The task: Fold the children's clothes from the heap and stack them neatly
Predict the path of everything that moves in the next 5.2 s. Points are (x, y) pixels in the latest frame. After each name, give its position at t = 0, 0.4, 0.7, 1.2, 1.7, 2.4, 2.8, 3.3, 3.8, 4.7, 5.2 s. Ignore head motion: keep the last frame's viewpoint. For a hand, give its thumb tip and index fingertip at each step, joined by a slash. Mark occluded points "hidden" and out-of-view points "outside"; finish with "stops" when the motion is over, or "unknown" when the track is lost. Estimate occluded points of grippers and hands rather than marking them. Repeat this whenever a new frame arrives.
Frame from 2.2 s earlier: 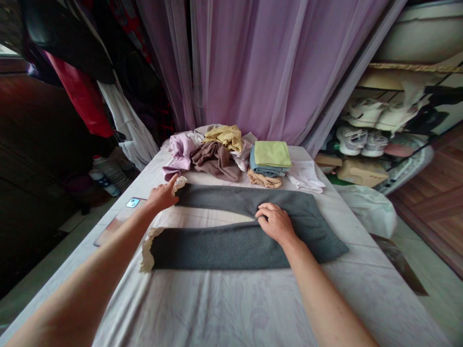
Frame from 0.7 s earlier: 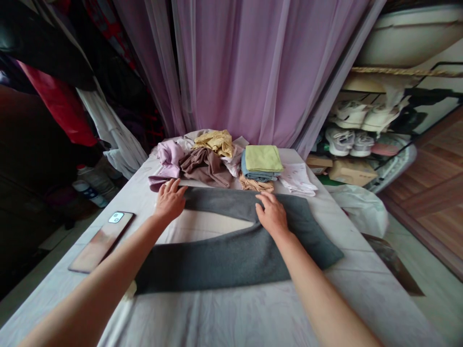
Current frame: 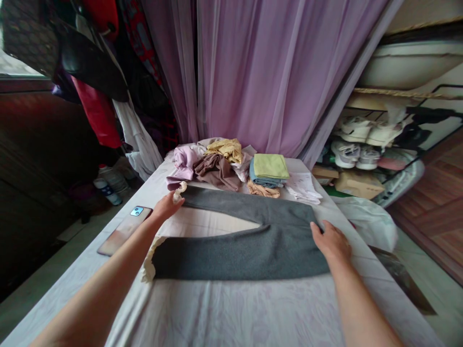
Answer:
left hand: (183, 199)/(175, 193) (189, 191)/(185, 189) (193, 181)/(189, 179) (185, 211)/(182, 211) (177, 222)/(177, 223) (241, 264)/(242, 243) (234, 263)/(230, 262) (241, 239)/(241, 226) (244, 248)/(244, 230) (191, 188)/(187, 192) (185, 190)/(182, 185)
right hand: (314, 223)/(324, 222) (310, 218)/(314, 224) (316, 221)/(323, 226) (320, 227)/(327, 234) (325, 232)/(330, 238) (298, 229)/(295, 221) (269, 236)/(265, 231) (268, 239)/(264, 224) (267, 241)/(262, 231) (259, 218)/(257, 213) (260, 220)/(255, 219)

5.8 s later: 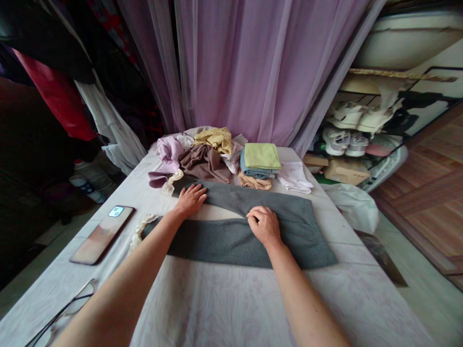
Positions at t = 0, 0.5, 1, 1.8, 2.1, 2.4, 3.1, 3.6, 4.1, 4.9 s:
left hand: (205, 195)/(207, 189) (213, 191)/(201, 182) (206, 190)/(192, 180) (199, 190)/(188, 180) (212, 202)/(213, 193) (203, 207)/(206, 200) (190, 226)/(191, 223) (194, 218)/(189, 222) (195, 218)/(189, 221) (192, 223)/(180, 226)
right hand: (252, 216)/(247, 218) (232, 194)/(229, 187) (231, 200)/(233, 190) (281, 206)/(280, 198) (239, 212)/(237, 201) (242, 218)/(236, 213) (243, 224)/(242, 222) (249, 252)/(249, 250) (250, 253)/(248, 250) (253, 258)/(253, 263)

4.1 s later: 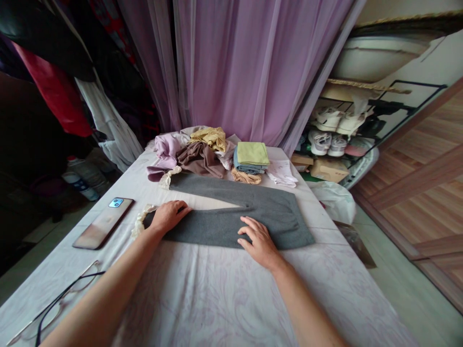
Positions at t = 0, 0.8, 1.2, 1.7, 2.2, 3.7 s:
left hand: (191, 208)/(185, 212) (188, 213)/(177, 217) (222, 217)/(225, 211) (233, 229)/(237, 221) (235, 233)/(236, 219) (193, 217)/(191, 206)
right hand: (240, 238)/(239, 236) (243, 242)/(243, 246) (246, 216)/(239, 214) (246, 207)/(240, 209) (244, 212)/(242, 203) (280, 236)/(277, 226)

